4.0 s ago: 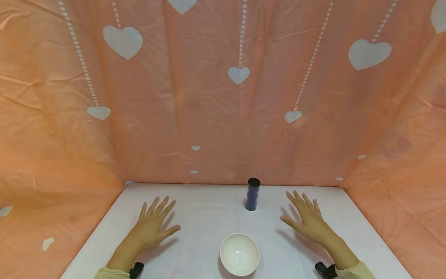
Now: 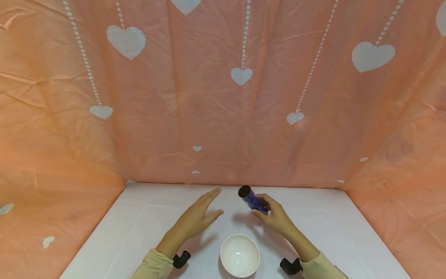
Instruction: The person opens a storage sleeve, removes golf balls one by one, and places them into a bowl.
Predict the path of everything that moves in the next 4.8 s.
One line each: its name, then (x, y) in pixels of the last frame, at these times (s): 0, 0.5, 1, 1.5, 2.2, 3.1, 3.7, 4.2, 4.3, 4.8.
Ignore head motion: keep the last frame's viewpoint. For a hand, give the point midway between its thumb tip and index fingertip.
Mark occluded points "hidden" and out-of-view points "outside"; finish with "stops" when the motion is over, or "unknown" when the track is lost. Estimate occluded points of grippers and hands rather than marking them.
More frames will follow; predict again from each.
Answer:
clear plastic storage tube: (255, 202) (252, 211) (251, 216) (249, 218) stops
black tube cap: (245, 191) (237, 202) (234, 206) (231, 211) (229, 211) (228, 213) stops
blue golf ball: (249, 198) (244, 207) (241, 211) (239, 214) (237, 215) stops
blue golf ball: (256, 204) (253, 211) (252, 216) (250, 219) stops
blue golf ball: (263, 208) (262, 216) (261, 220) stops
left hand: (219, 201) (225, 201) (230, 207) (230, 211) (227, 213) (227, 215) stops
right hand: (249, 205) (248, 213) (247, 218) (246, 221) stops

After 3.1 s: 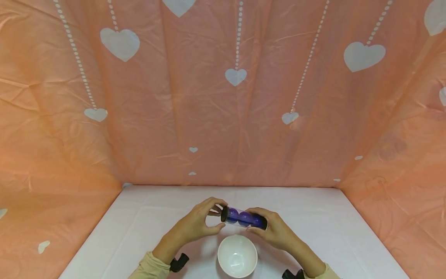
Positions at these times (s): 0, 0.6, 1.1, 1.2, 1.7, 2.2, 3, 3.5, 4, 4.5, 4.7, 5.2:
black tube cap: (224, 214) (223, 216) (224, 215) (224, 214) (225, 216) (225, 216) (225, 216) (226, 215) (226, 215) (225, 214) (225, 212) (217, 209)

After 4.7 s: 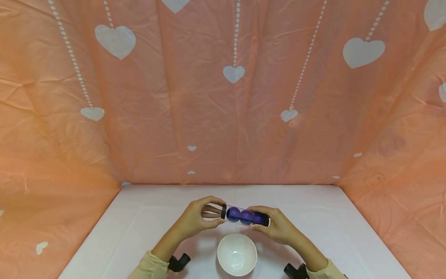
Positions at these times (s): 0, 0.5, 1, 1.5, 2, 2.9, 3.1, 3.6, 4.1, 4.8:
black tube cap: (224, 211) (216, 208) (210, 209) (207, 214) (204, 220) (199, 225) (199, 225) (199, 225) hidden hidden
left hand: (223, 214) (215, 210) (209, 210) (206, 216) (202, 221) (196, 227) (196, 226) (212, 214) (224, 219) (225, 222)

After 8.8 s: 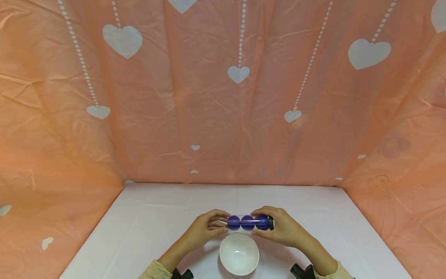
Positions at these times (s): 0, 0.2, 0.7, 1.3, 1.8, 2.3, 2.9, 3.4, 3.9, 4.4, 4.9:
blue golf ball: (233, 223) (231, 223) (229, 223) (228, 222) (226, 222) (227, 229) (231, 242) (232, 247) (238, 261) stops
left hand: (227, 224) (227, 224) (226, 223) (225, 223) (223, 223) (225, 230) (228, 243) (229, 247) (226, 226) stops

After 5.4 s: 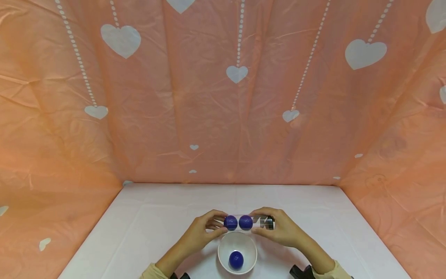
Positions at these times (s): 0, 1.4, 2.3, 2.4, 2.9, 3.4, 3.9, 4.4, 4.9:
clear plastic storage tube: (251, 222) (253, 222) (256, 220) (257, 220) (259, 218) (259, 219) (257, 220) (254, 221) (251, 221)
blue golf ball: (231, 223) (227, 222) (226, 229) (226, 231) (229, 238) (238, 248) stops
left hand: (226, 223) (225, 223) (223, 229) (224, 231) (227, 239) (227, 237) (224, 231) (225, 223) (226, 221)
right hand: (248, 224) (249, 224) (253, 222) (254, 221) (256, 220) (256, 220) (254, 222) (251, 222) (249, 222)

